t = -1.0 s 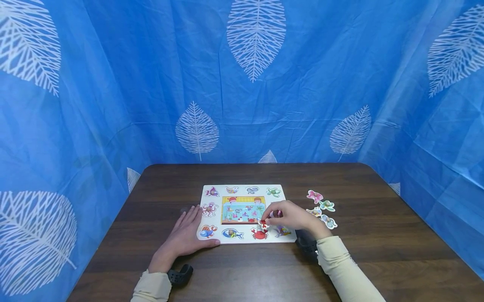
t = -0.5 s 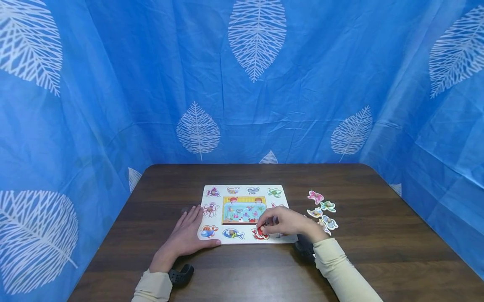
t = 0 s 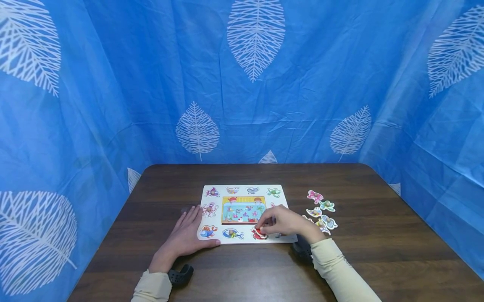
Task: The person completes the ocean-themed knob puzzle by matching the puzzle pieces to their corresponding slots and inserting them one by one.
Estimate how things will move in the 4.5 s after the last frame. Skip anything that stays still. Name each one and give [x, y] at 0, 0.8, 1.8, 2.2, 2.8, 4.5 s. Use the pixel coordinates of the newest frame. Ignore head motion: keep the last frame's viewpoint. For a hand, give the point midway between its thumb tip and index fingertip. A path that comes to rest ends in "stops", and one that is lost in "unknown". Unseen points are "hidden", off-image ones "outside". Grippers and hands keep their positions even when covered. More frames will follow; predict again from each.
right hand: [261, 233] [258, 236] [260, 230] [273, 214] [298, 200] [329, 205]

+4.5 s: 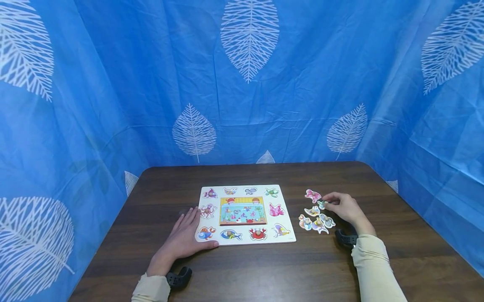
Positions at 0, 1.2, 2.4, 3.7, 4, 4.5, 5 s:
green turtle puzzle piece: [322, 204] [309, 199] [276, 193] [271, 191] stops
right hand: [326, 204] [313, 198] [279, 191] [272, 191] stops

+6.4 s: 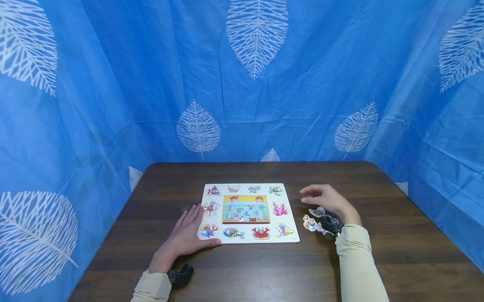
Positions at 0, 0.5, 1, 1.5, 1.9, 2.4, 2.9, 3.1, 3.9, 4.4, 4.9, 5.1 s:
pale yellow sea creature puzzle piece: [317, 212] [317, 212] [316, 212] [314, 211] [310, 204] [300, 198] [285, 194] [277, 191] [255, 188] [243, 188] [237, 188] [235, 188]
right hand: [303, 198] [317, 210] [319, 214] [317, 213] [312, 207] [303, 200] [284, 195] [277, 192] [255, 190] [244, 188] [238, 189] [236, 188]

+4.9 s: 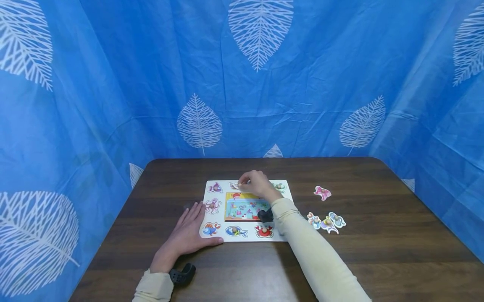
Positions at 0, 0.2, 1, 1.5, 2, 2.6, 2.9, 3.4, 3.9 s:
right hand: [240, 186] [238, 185] [235, 186] [234, 187] [240, 184] [252, 186] [260, 188] [274, 196] [294, 204]

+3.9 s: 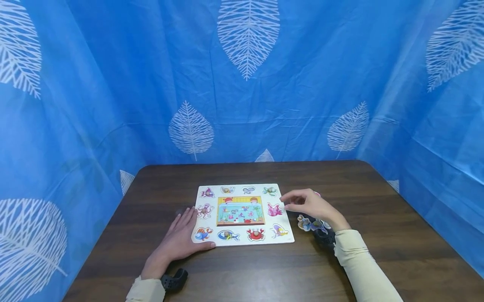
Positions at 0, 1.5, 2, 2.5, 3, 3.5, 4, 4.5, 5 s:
blue and orange hermit crab puzzle piece: [304, 223] [303, 222] [301, 220] [297, 213] [291, 208] [280, 207] [260, 209] [235, 216] [221, 226]
right hand: [285, 206] [306, 223] [305, 222] [301, 215] [295, 212] [284, 211] [263, 214] [238, 220] [223, 226]

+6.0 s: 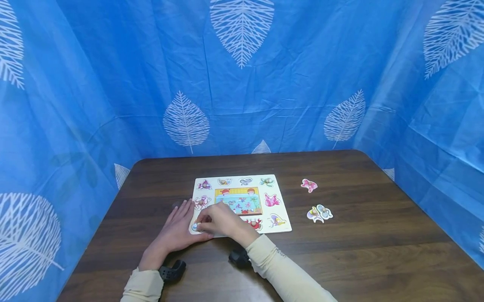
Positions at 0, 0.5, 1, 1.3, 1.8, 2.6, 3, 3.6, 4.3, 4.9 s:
right hand: [197, 228] [199, 228] [210, 222] [216, 219] [232, 204] [270, 182] [285, 176] [306, 177] [312, 181] [310, 181]

